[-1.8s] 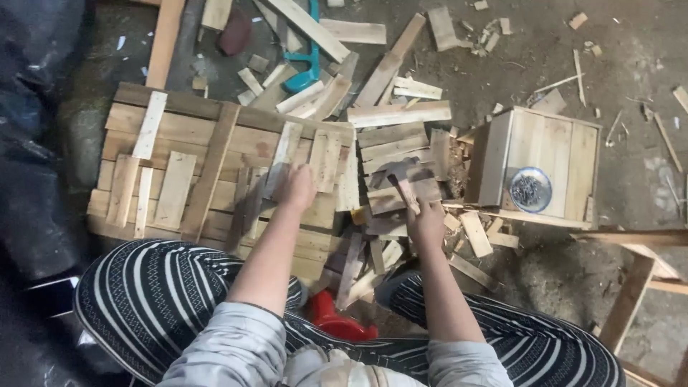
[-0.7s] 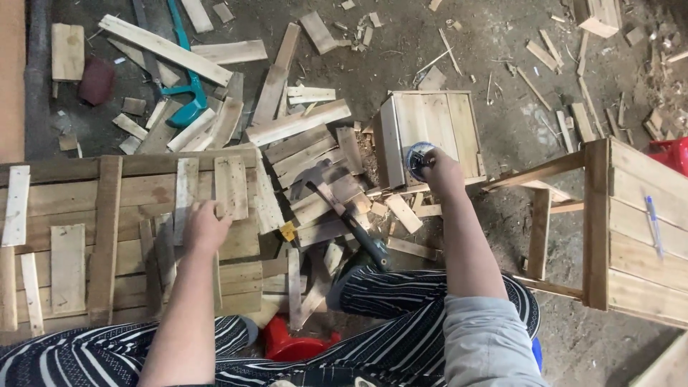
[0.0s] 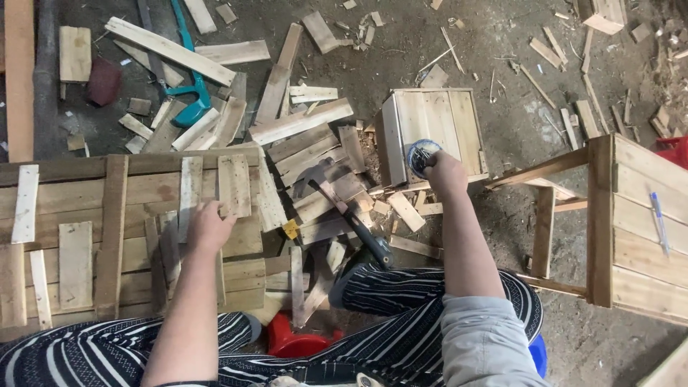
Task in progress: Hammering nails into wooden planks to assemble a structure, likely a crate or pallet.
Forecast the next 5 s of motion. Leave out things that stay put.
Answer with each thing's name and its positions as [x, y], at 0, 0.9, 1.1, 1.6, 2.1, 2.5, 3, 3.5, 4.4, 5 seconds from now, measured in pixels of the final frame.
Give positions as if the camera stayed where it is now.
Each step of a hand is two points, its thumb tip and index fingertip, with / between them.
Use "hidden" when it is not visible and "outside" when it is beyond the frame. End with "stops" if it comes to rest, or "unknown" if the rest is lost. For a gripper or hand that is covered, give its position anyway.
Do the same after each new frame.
small rectangular wooden slat panel: [234, 186] [240, 185] [251, 181] [239, 179] [238, 183] stops
small metal nails: [425, 161] [405, 154] [379, 169] [314, 206] [316, 211] [302, 222] [279, 216] [258, 211] [282, 197] [250, 204]
left hand: [233, 216]/[223, 206] [234, 219]/[224, 207] [231, 216]/[233, 210] [230, 223]/[229, 186] outside outside outside [185, 198]/[191, 196] [240, 219]/[230, 214] [240, 220]/[233, 212]
right hand: [428, 170]/[427, 165] [408, 155]/[406, 152] [377, 176]/[378, 177] [318, 200]/[314, 197] [316, 200]/[314, 202] [300, 214]/[300, 213] [286, 222]/[290, 227] [256, 202]/[258, 201] [279, 188]/[281, 189] [254, 202]/[256, 201]

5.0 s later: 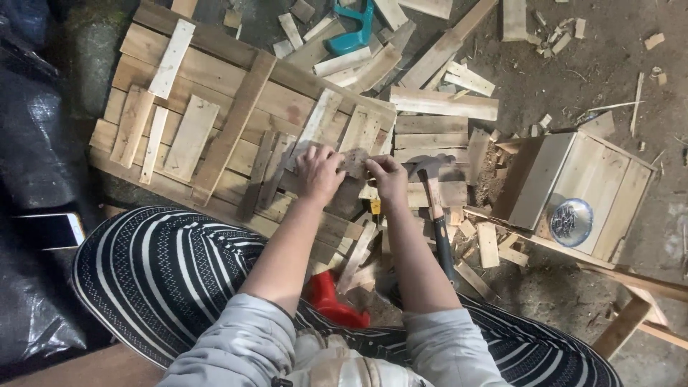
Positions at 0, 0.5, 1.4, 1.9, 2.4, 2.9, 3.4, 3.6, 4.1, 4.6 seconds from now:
claw hammer with wooden handle and black grip: [437, 217] [437, 217] [437, 217] [437, 217] [437, 217] [439, 216] [417, 208] [397, 216] [394, 210] [390, 214]
small metal nails: [362, 162] [355, 157] [354, 157] [347, 159] [347, 159] hidden hidden hidden hidden hidden
right hand: [367, 162]/[369, 162] [357, 155]/[360, 154] [354, 159]/[359, 156] [349, 160]/[353, 159] [379, 158]/[383, 155] [432, 223]/[442, 218] [409, 213]/[410, 212] [385, 224]/[392, 220] [382, 214]/[392, 217] [382, 224]/[389, 222]

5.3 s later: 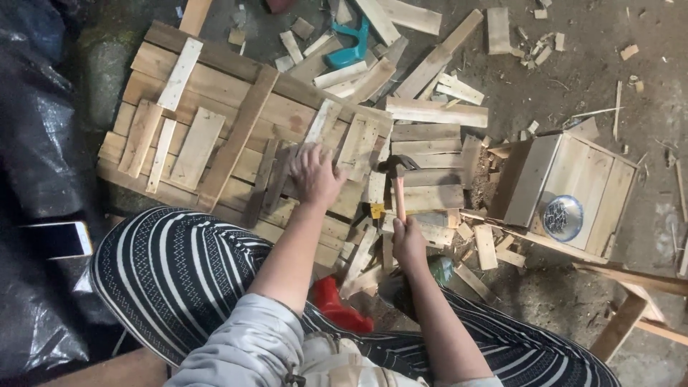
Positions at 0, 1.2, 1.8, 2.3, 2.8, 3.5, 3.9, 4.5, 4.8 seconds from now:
claw hammer with wooden handle and black grip: [402, 216] [392, 213] [393, 213] [394, 214] [391, 208] [392, 207] [395, 206] [397, 204] [415, 232]
left hand: [341, 169]/[331, 151] [347, 161]/[342, 155] [354, 161]/[351, 158] [341, 165]/[339, 157] [339, 178]/[338, 159] [340, 181]/[339, 159] [341, 179]/[337, 155] [348, 176]/[340, 154] [372, 173]/[343, 138]
right hand: [395, 221]/[395, 225] [385, 224]/[388, 225] [382, 223]/[385, 221] [382, 221]/[386, 223] [384, 220]/[388, 216] [383, 213]/[389, 214] [386, 211]/[390, 210] [391, 210]/[393, 211] [407, 238]/[403, 240]

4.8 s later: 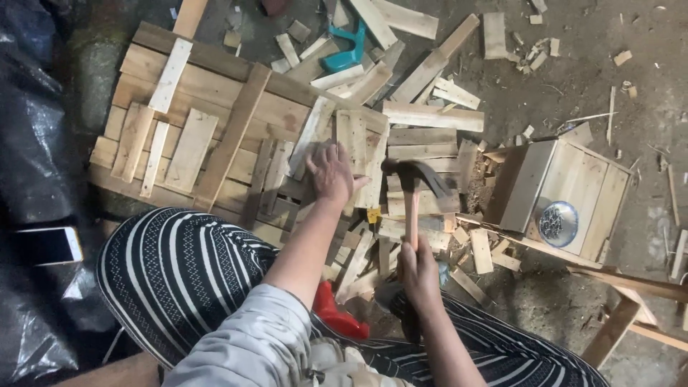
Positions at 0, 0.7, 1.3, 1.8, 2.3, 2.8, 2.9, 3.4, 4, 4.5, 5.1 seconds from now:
claw hammer with wooden handle and black grip: [413, 240] [413, 264] [405, 269] [402, 270] [400, 270] [402, 271] [402, 270] [401, 272] [401, 270] [401, 217] [384, 155]
small rectangular wooden slat panel: [351, 143] [384, 114] [401, 123] [352, 108] [335, 129] [352, 142] [351, 142] [352, 147] [355, 148] [354, 144] [351, 140]
left hand: [369, 179]/[339, 143] [356, 141]/[377, 119] [363, 143]/[394, 129] [334, 120]/[343, 110] [343, 167]/[330, 134] [353, 173]/[338, 140] [348, 174]/[332, 145] [352, 185]/[337, 157] [363, 188]/[341, 153] [359, 183]/[347, 155] [364, 169]/[344, 146]
right hand: [405, 245]/[400, 246] [403, 260]/[398, 259] [394, 261]/[394, 265] [391, 262]/[391, 266] [389, 262]/[389, 264] [391, 263]/[391, 266] [390, 263]/[390, 266] [390, 263]/[390, 266] [390, 264]/[391, 266] [396, 222]/[405, 206] [378, 171]/[383, 139]

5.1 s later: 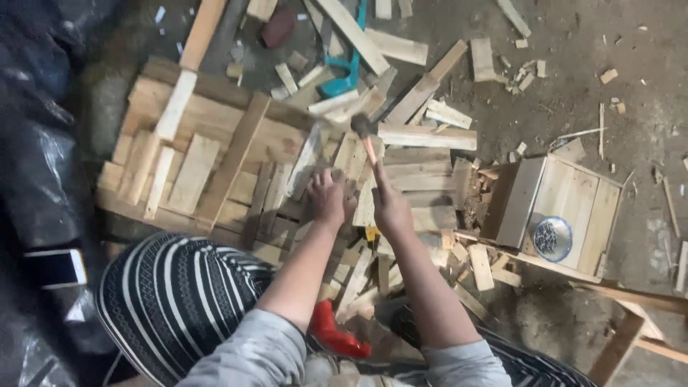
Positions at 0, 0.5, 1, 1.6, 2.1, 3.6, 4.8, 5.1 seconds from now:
claw hammer with wooden handle and black grip: [380, 175] [382, 191] [388, 186] [388, 179] [387, 180] [381, 235] [378, 238] [378, 242]
left hand: [361, 189]/[341, 167] [352, 199]/[342, 180] [343, 184]/[344, 179] [358, 192]/[341, 178] [357, 192]/[344, 179] [335, 196]/[329, 184] [333, 187]/[328, 175] [334, 181]/[336, 176]
right hand: [374, 190]/[378, 160] [377, 206]/[382, 178] [380, 201]/[389, 173] [387, 202]/[394, 173] [383, 199]/[392, 168] [375, 251]/[389, 218] [369, 256]/[384, 226] [372, 256]/[382, 228]

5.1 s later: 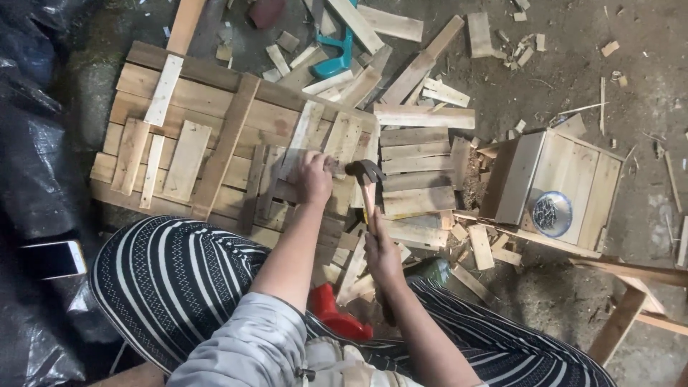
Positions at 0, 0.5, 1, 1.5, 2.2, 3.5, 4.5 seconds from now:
claw hammer with wooden handle and black grip: [373, 224] [371, 222] [372, 221] [372, 221] [371, 222] [373, 222] [384, 240]
left hand: [328, 164]/[329, 159] [339, 167]/[332, 164] [341, 166]/[334, 169] [341, 168]/[334, 166] [324, 178]/[327, 164] [315, 178]/[314, 163] [336, 179]/[320, 156]

